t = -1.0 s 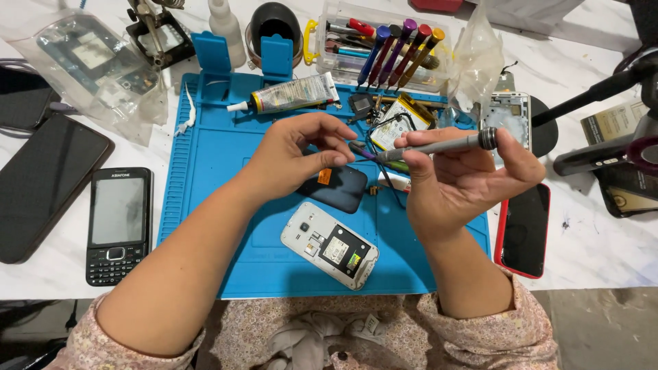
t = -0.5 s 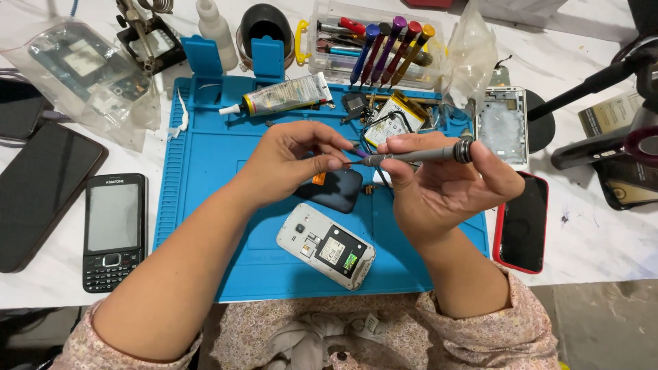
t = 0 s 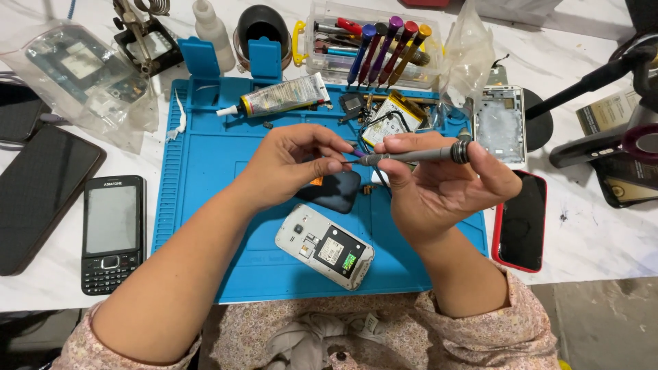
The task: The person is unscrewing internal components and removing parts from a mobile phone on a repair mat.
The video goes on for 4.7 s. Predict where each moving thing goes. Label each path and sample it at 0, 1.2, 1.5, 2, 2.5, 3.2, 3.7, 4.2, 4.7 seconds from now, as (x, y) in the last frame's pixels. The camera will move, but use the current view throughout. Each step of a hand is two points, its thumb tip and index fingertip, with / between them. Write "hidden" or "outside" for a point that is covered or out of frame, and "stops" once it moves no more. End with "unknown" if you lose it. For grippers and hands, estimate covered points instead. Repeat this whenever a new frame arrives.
grey precision screwdriver: (411, 156) (405, 154) (398, 149) (383, 151) (392, 150) (397, 151) (389, 156) (388, 154) (389, 147)
left hand: (341, 166)/(351, 150) (339, 162)/(348, 147) (343, 160)/(349, 147) (323, 138)/(330, 125) (321, 178)/(322, 185) (329, 170)/(327, 177) (334, 164)/(331, 174) (334, 164)/(329, 173) (335, 173)/(337, 168)
right hand: (388, 165)/(475, 156) (380, 163)/(463, 152) (375, 158)/(448, 146) (364, 159)/(429, 146) (370, 154)/(442, 144) (373, 160)/(446, 147) (366, 167)/(439, 153) (362, 164)/(434, 147) (364, 153)/(434, 138)

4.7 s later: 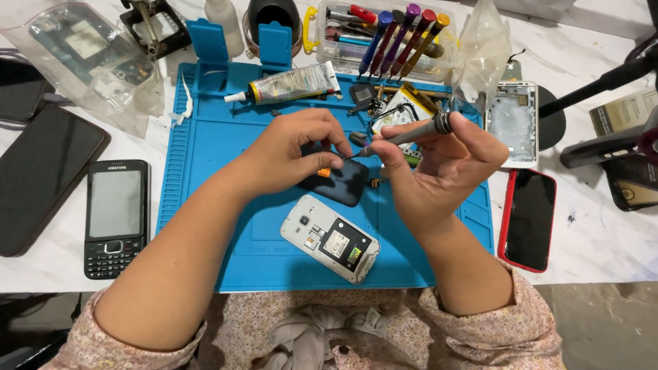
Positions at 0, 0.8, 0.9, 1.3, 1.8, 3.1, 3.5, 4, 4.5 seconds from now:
grey precision screwdriver: (405, 137) (304, 202) (303, 202) (303, 206) (302, 204) (274, 250) (297, 214) (420, 112) (427, 112)
left hand: (345, 163)/(348, 158) (304, 92)/(316, 109) (304, 93)/(316, 108) (302, 93)/(317, 110) (304, 93)/(318, 110) (307, 97)/(320, 113) (311, 98)/(319, 112) (336, 154)/(344, 155) (348, 164)/(362, 166)
right hand: (378, 142)/(455, 127) (288, 223)/(312, 189) (289, 224)/(313, 191) (288, 227)/(311, 196) (290, 227)/(312, 193) (275, 263)/(271, 239) (288, 226)/(305, 212) (409, 112)/(462, 101) (411, 108)/(472, 96)

